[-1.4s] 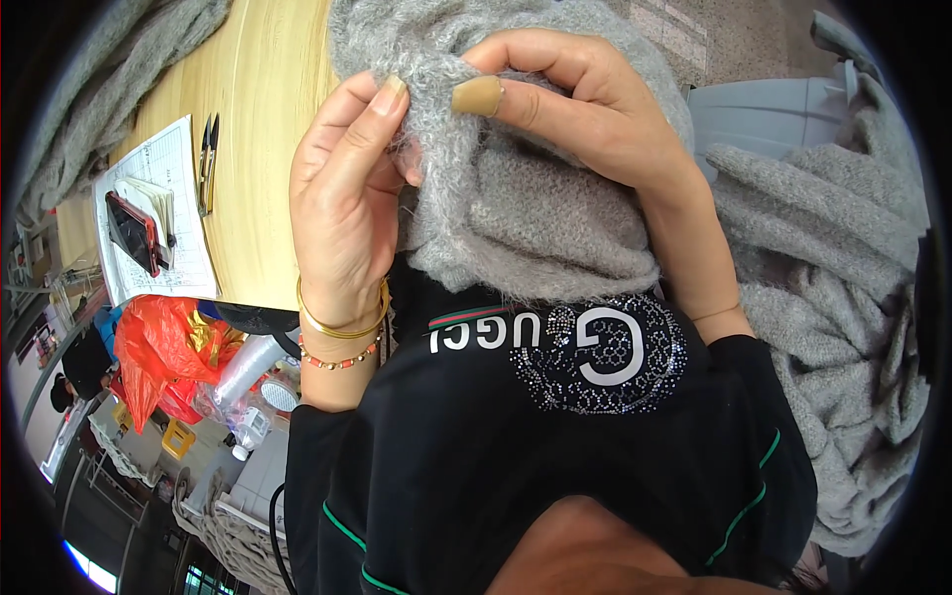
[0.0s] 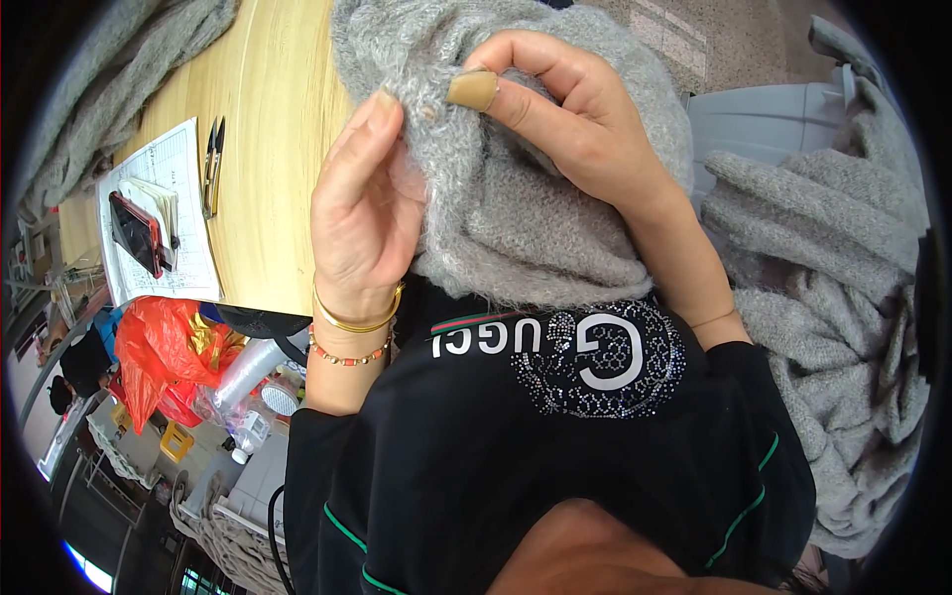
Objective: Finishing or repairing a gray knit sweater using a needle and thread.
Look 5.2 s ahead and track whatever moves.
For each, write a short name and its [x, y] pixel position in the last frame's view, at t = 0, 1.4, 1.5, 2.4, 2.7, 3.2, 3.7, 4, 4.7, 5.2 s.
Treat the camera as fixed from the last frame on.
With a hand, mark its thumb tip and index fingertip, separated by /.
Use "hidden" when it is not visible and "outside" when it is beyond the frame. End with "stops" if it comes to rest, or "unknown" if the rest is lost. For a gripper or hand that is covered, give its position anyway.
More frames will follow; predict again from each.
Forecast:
gray knit sweater: [513, 171] [470, 149] [494, 127] [188, 325] hidden [405, 169] [454, 160] [451, 137] [436, 141] [416, 148]
left hand: [387, 112]/[409, 79] [354, 102]/[373, 71] [334, 100]/[364, 61] unknown
right hand: [469, 99]/[455, 94] [507, 79]/[483, 31] [568, 71]/[550, 3] [785, 154]/[705, 24] unknown

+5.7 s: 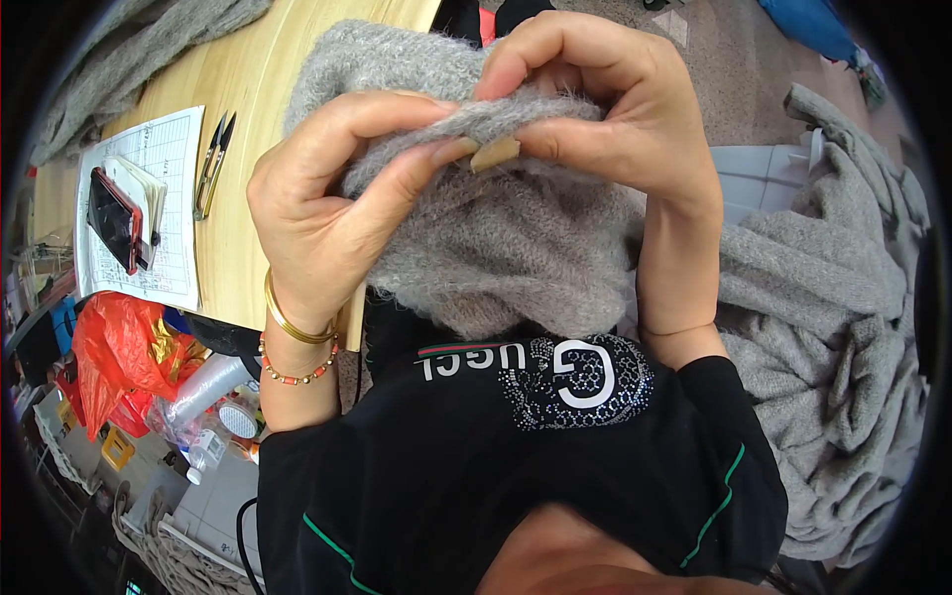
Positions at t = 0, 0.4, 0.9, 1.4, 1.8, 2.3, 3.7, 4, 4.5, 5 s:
gray knit sweater: [483, 201] [485, 224] [475, 213] [481, 207] [487, 207] [487, 209] [469, 198] [488, 207] [505, 205] [503, 200]
left hand: [431, 149]/[427, 114] [452, 211]/[458, 173] [444, 246]/[456, 213] [437, 247]/[450, 218] [443, 250]/[453, 217] [432, 218]/[443, 187] [356, 135]/[394, 101] [401, 132]/[428, 107] [407, 133]/[422, 104] [408, 128]/[423, 99]
right hand: [523, 147]/[497, 97] [537, 201]/[524, 173] [547, 215]/[528, 201] [570, 224]/[557, 189] [562, 240]/[546, 210] [530, 210]/[513, 183] [540, 201]/[529, 138] [506, 173]/[495, 122] [477, 160]/[483, 127] [474, 155]/[476, 144]

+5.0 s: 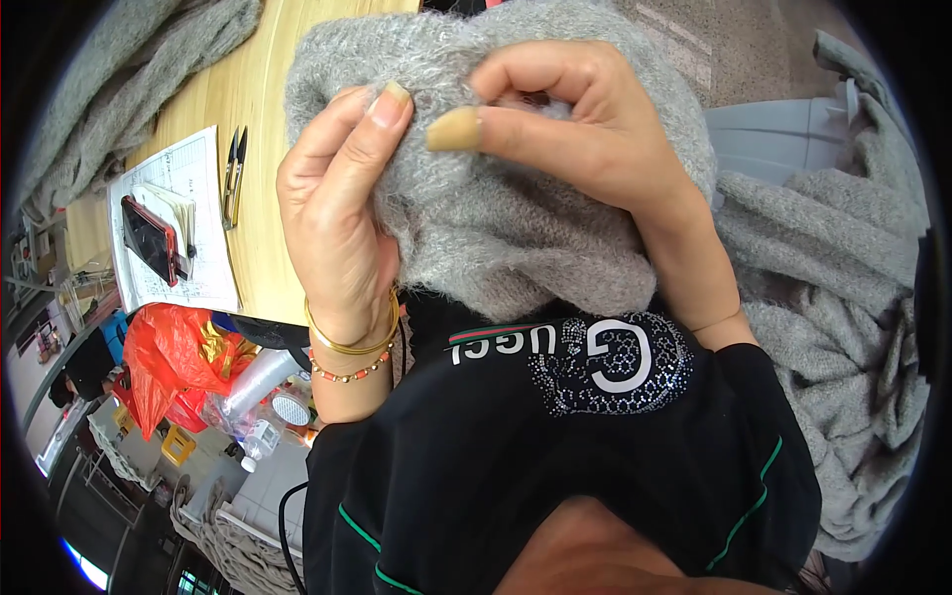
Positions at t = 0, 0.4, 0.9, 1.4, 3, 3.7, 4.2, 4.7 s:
gray knit sweater: [498, 178] [492, 176] [493, 166] [438, 174] [520, 174] [533, 173] [540, 176] [525, 189]
metal thread snips: [234, 176] [234, 176] [234, 176] [234, 176] [549, 25] [550, 38] [565, 60] [561, 71]
left hand: [381, 120]/[396, 88] [358, 98]/[381, 76] [376, 84]/[427, 51] [250, 163]/[230, 146] [388, 41]/[412, 27] [392, 41]/[414, 20] [405, 43]/[424, 22] [398, 49]/[423, 20]
right hand: [458, 135]/[463, 122] [475, 122]/[463, 124] [474, 116]/[458, 118] [501, 102]/[487, 77] [582, 52]/outside [573, 63]/outside [575, 78]/[549, 19] [590, 84]/[532, 26]

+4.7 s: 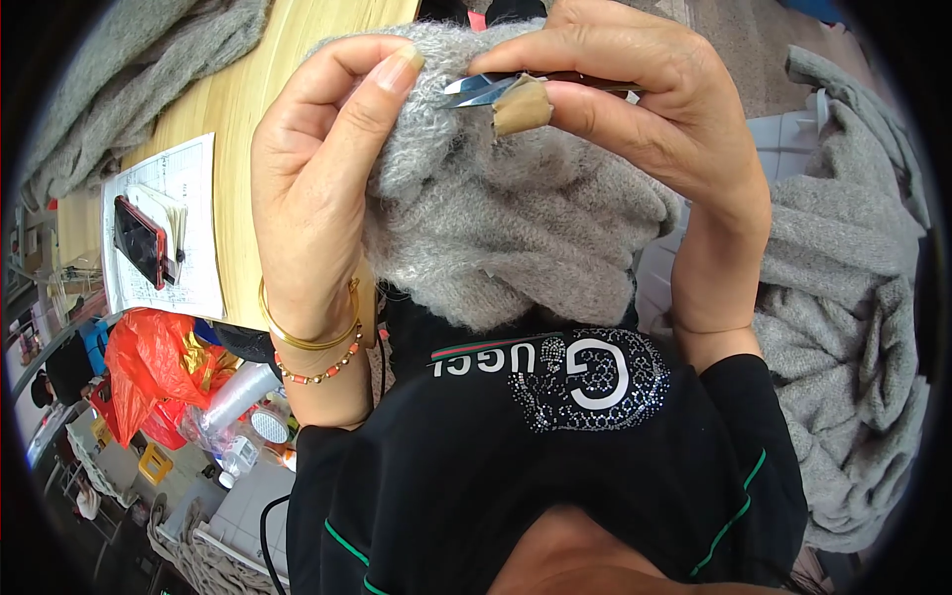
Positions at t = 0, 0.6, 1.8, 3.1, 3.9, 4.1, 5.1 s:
gray knit sweater: [498, 186] [498, 190] [445, 190] [514, 159] [550, 183] [537, 177] [440, 186]
metal thread snips: [528, 85] [519, 94] [226, 180] stops
left hand: [397, 66]/[418, 42] [398, 73]/[419, 49] [356, 177]/[350, 167] [397, 94]/[411, 58] [450, 70]/[449, 41] [440, 83]/[436, 52] [423, 116]/[420, 87]
right hand: [553, 96]/[507, 49] [536, 103]/[499, 68] [225, 77]/[226, 66] [542, 134]/[516, 108] [547, 143]/[536, 111] [552, 137]/[536, 105] [530, 140]/[481, 112]

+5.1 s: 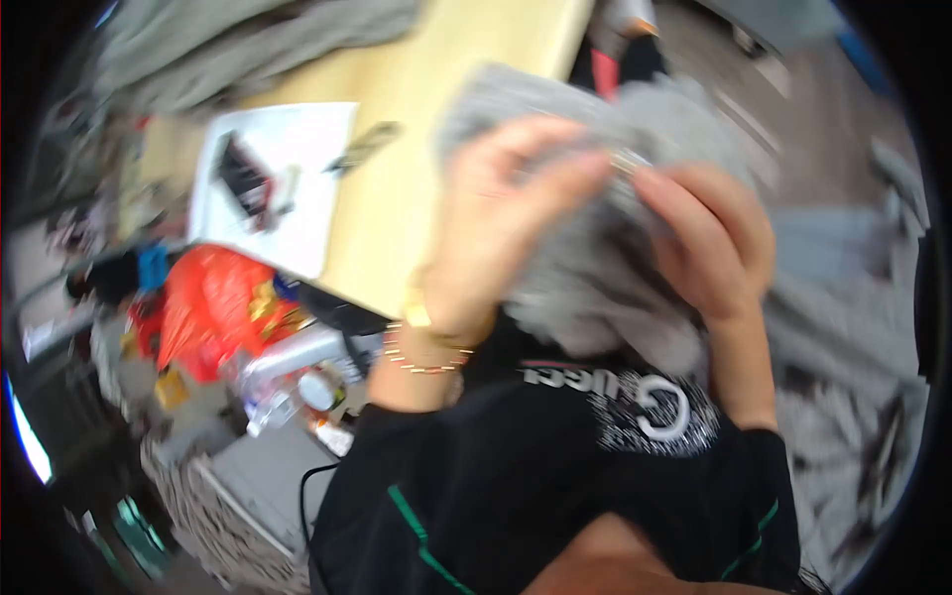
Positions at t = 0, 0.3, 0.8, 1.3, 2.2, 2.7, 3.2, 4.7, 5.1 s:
gray knit sweater: [595, 223] [587, 237] [595, 237] [622, 239] [634, 238] [626, 220] [696, 246] [659, 258] [645, 249]
left hand: [600, 162]/[598, 135] [628, 185]/[619, 152] [629, 202]/[609, 141] [577, 182]/[563, 142] [576, 202]/[591, 178] [565, 201]/[587, 182] [598, 205]/[599, 183] [586, 215]/[607, 194] [596, 221]/[610, 200]
right hand: [668, 205]/[646, 175] [685, 210]/[665, 186] [674, 193]/[649, 156] [653, 167]/[625, 99] [667, 200]/[666, 186] [660, 208]/[646, 181] [675, 218]/[667, 192] [676, 226]/[681, 214] [659, 231]/[652, 190]

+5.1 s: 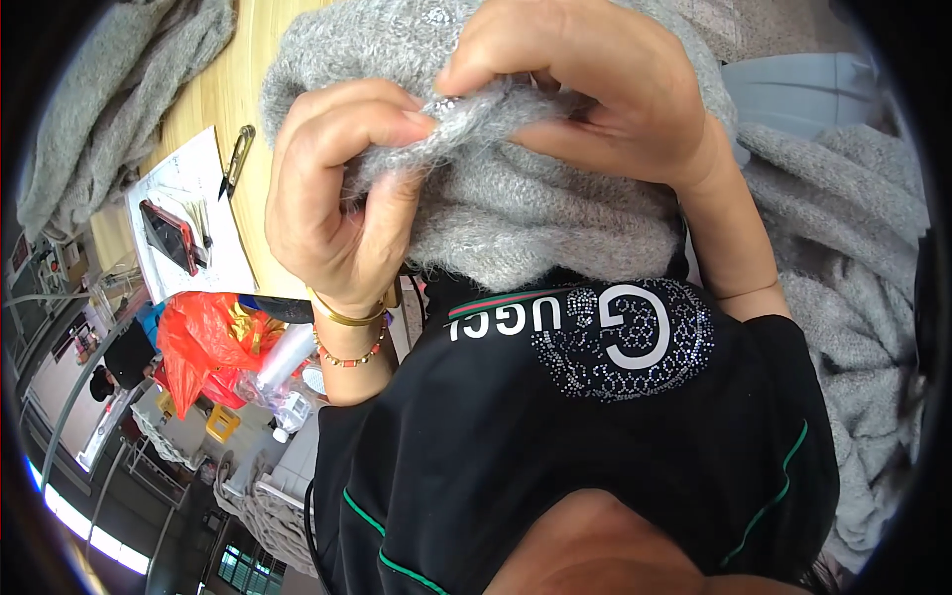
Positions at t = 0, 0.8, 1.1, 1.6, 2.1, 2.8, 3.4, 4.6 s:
gray knit sweater: [506, 156] [498, 160] [498, 170] [485, 182] [480, 173] [478, 182] [481, 174] [452, 148]
left hand: [425, 146]/[416, 116] [425, 156]/[408, 114] [427, 169]/[426, 132] [423, 187]/[415, 160] [425, 166]/[404, 124] [411, 177]/[406, 143] [442, 172]/[409, 143] [395, 133]/[381, 98]
right hand: [528, 123]/[476, 73] [544, 127]/[519, 107] [554, 129]/[528, 112] [542, 147]/[518, 124] [520, 136]/[488, 98] [525, 144]/[510, 116] [530, 153]/[500, 109] [474, 87]/[429, 80]

